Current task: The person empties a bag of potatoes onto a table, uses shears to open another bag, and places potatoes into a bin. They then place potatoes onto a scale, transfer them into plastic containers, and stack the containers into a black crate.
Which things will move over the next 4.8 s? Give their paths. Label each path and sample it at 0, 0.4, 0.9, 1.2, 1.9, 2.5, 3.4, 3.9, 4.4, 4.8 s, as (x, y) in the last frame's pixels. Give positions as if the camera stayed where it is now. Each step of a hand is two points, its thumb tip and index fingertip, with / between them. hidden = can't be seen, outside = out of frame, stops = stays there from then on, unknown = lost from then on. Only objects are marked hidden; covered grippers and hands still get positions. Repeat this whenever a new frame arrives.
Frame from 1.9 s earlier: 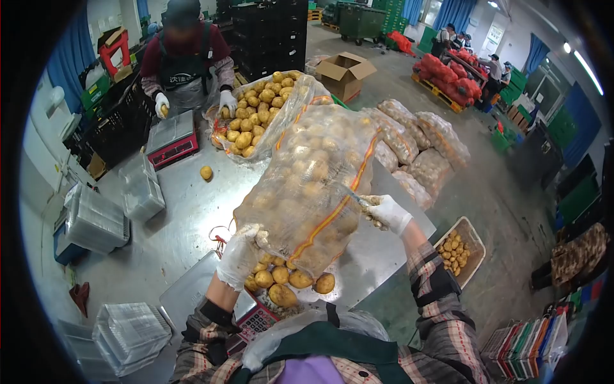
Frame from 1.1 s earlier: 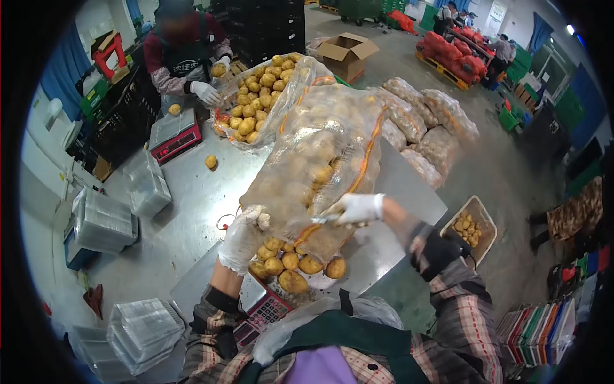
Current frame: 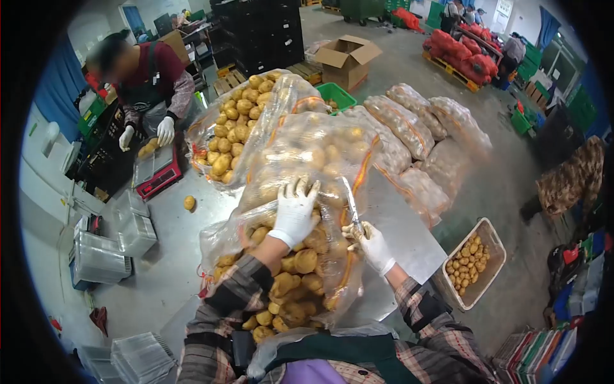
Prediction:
translucent sack of potatoes with orange stripes: (299, 211) (308, 207) (316, 198) (309, 196) (300, 198) (298, 196) (291, 227) stops
small knife: (353, 211) (356, 203) (352, 211) (348, 207) (344, 172) (353, 138) hidden hidden hidden (395, 264)
left hand: (314, 210)/(317, 183) (289, 166)/(294, 157) (291, 187)/(301, 173) (285, 186)/(297, 172) (271, 160)/(282, 149) (245, 126)/(251, 121) (146, 280)/(138, 270) outside (126, 356)/(128, 359) (129, 364)/(131, 367)
right hand: (353, 230)/(349, 228) (361, 222)/(359, 215) (371, 226)/(367, 221) (369, 221)/(368, 218) (368, 176)/(362, 169) (368, 143)/(365, 143) (390, 257)/(396, 245) (378, 253)/(383, 239) (361, 294)/(367, 280) (320, 330)/(322, 316)

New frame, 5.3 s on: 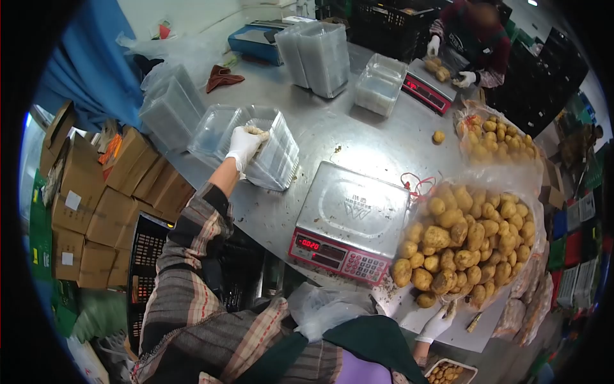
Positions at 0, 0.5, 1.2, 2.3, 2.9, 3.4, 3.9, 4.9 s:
clear plastic clamshell container: (238, 132) (239, 134) (221, 99) (353, 200) stops
oval dirt-speckled potato: hidden hidden (443, 281) (450, 253) (380, 244) (336, 204) (347, 206) (353, 213)
small yellow potato: hidden hidden hidden hidden (493, 266) (511, 369) hidden hidden
round yellow potato: hidden hidden hidden hidden hidden hidden (476, 274) (499, 258)
left hand: (270, 135)/(264, 138) (262, 131)/(260, 136) (231, 103)/(227, 91) (438, 272)/(443, 242) (404, 231)/(405, 229) (362, 202)/(351, 186) (365, 220)/(363, 194) (363, 216)/(366, 201)
right hand: (445, 308)/(454, 300) (450, 309)/(456, 304) (447, 314)/(452, 309) (462, 268)/(458, 252) (478, 267)/(493, 254) (521, 343)/(529, 352) (474, 272)/(483, 271) (516, 240)/(501, 228)

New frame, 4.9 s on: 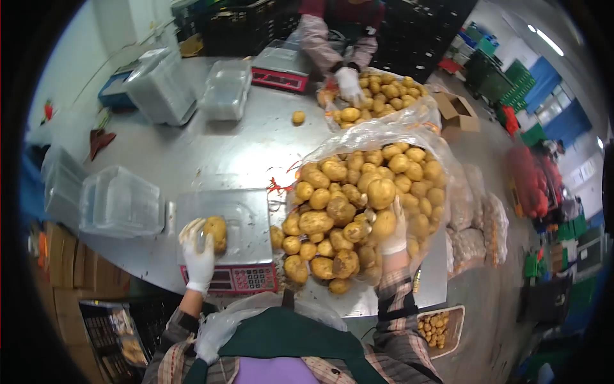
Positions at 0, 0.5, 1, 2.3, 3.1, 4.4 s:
round yellow potato: (384, 225) (228, 244) (217, 222) (190, 246) hidden (199, 252)
smooth yellow potato: (381, 193) (221, 211) (189, 241) (179, 237) stops
small round potato: hidden hidden hidden hidden (387, 194) (190, 226)
left hand: (208, 238)/(203, 223) (176, 247)/(167, 236) (193, 246)/(186, 231) (178, 244)/(163, 228) (213, 242)/(202, 218) (209, 258)/(196, 243)
right hand: (401, 196)/(373, 191) (220, 219)/(224, 199) (221, 199)/(219, 190) (236, 203)/(240, 191) (370, 208)/(376, 201) (190, 231)/(187, 209)

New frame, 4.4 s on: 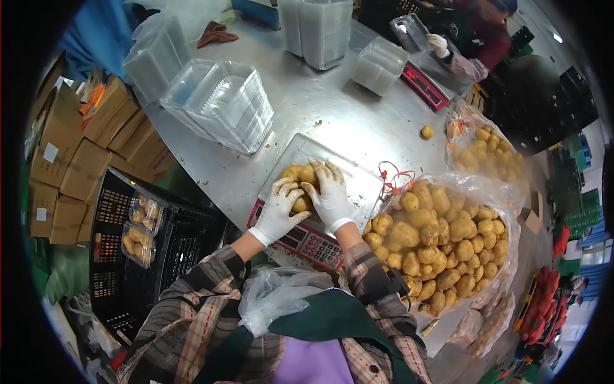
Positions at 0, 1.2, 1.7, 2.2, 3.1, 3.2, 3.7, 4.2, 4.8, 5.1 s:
clear plastic clamshell container: (315, 180) (321, 186) (319, 190) (254, 171) (132, 270) stops
clear plastic clamshell container: hidden hidden (219, 92) (219, 92) (219, 92) (219, 92) (221, 91) (218, 90) (320, 183) (333, 192)
oval dirt-speckled potato: (319, 192) (328, 198) (327, 202) (262, 185) hidden hidden hidden hidden hidden hidden
round yellow potato: (300, 204) (302, 203) (303, 205) (222, 203) hidden hidden hidden hidden hidden hidden
smooth yellow potato: (292, 175) (292, 175) (284, 189) (199, 176) hidden hidden hidden hidden hidden hidden
small round potato: (309, 175) (308, 177) (306, 178) (231, 158) hidden hidden hidden hidden hidden hidden
large lumpy potato: hidden hidden hidden hidden hidden hidden (405, 288) (412, 290) (430, 312) (401, 305)
left hand: (308, 215)/(305, 194) (268, 190)/(272, 191) (275, 194)/(272, 193) (192, 194)/(199, 180) (108, 218)/(94, 213) (123, 160)/(114, 147) (235, 92)/(231, 95) (219, 84)/(219, 87) (306, 207)/(310, 203) (346, 282)/(369, 254)
right hand: (308, 181)/(318, 157) (373, 174)/(375, 161) (336, 225)/(335, 222) (267, 231)/(277, 218) (282, 237)/(278, 229) (281, 241)/(278, 232) (352, 283)/(353, 274) (395, 293)/(414, 297) (431, 317)/(425, 299) (408, 309)/(390, 286)

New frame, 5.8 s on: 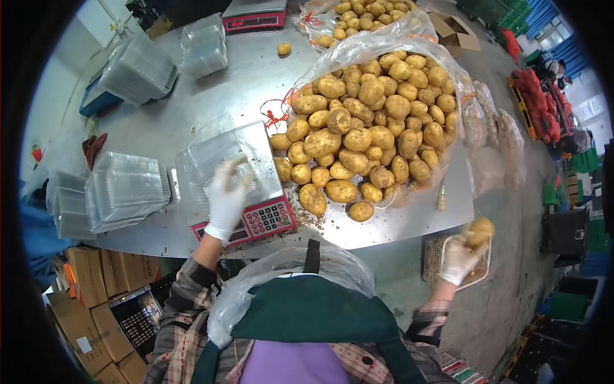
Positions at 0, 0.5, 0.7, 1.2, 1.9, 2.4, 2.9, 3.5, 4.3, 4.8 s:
plump oval potato: (312, 199) (314, 193) (319, 203) (342, 246) (257, 185) (219, 192) (273, 218) (277, 225) stops
oblong yellow potato: (341, 191) (338, 189) (338, 188) (358, 173) (502, 222) hidden hidden hidden hidden hidden
large long dirt-speckled potato: (322, 143) (322, 143) (322, 143) (322, 143) (322, 143) (311, 140) (296, 166) (278, 186) (285, 188) (286, 190)
left hand: (250, 175)/(244, 158) (321, 209)/(328, 199) (317, 197)/(328, 188) (337, 254)/(354, 240) (245, 162)/(264, 156) (203, 175)/(215, 167) (257, 181)/(283, 182) (248, 183)/(281, 177) (267, 187)/(288, 178) (273, 188)/(289, 177)
right hand: (487, 243)/(475, 226) (339, 200)/(338, 183) (338, 199)/(342, 177) (368, 180)/(360, 173) (410, 179)/(406, 171) (312, 154)/(309, 129) (306, 177)/(307, 138) (292, 203)/(284, 163) (312, 203)/(303, 172) (313, 196)/(304, 178)

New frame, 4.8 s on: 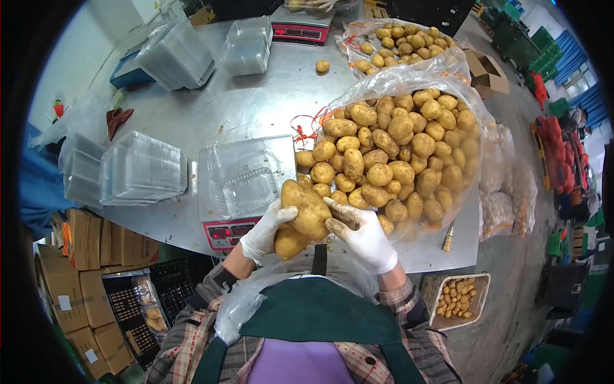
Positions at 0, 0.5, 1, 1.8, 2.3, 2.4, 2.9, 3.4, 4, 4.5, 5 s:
plump oval potato: (291, 240) (290, 240) (229, 196) (225, 185) (226, 182) (218, 182) (493, 271) hidden hidden hidden hidden
large long dirt-speckled potato: (306, 209) (306, 207) (281, 177) (255, 183) (245, 178) (244, 180) (258, 171) stops
large smooth oblong potato: hidden hidden hidden hidden hidden hidden (397, 169) (403, 168) (398, 161) (242, 190) (269, 210)
left hand: (297, 208)/(312, 199) (298, 208)/(308, 198) (217, 177)/(229, 177) (146, 200)/(148, 193) (232, 195)/(214, 171) (230, 194)/(208, 172) (238, 186)/(225, 163) (252, 197)/(250, 187) (250, 197)/(247, 186) (230, 191)/(224, 170) (285, 228)/(274, 186)
right hand: (332, 222)/(326, 203) (326, 222)/(323, 193) (288, 179)/(282, 170) (326, 173)/(323, 164) (234, 192)/(232, 174) (245, 197)/(242, 172) (507, 277)/(497, 261) (406, 180)/(406, 159) (411, 177)/(407, 149) (249, 200)/(252, 164) (288, 209)/(289, 191)

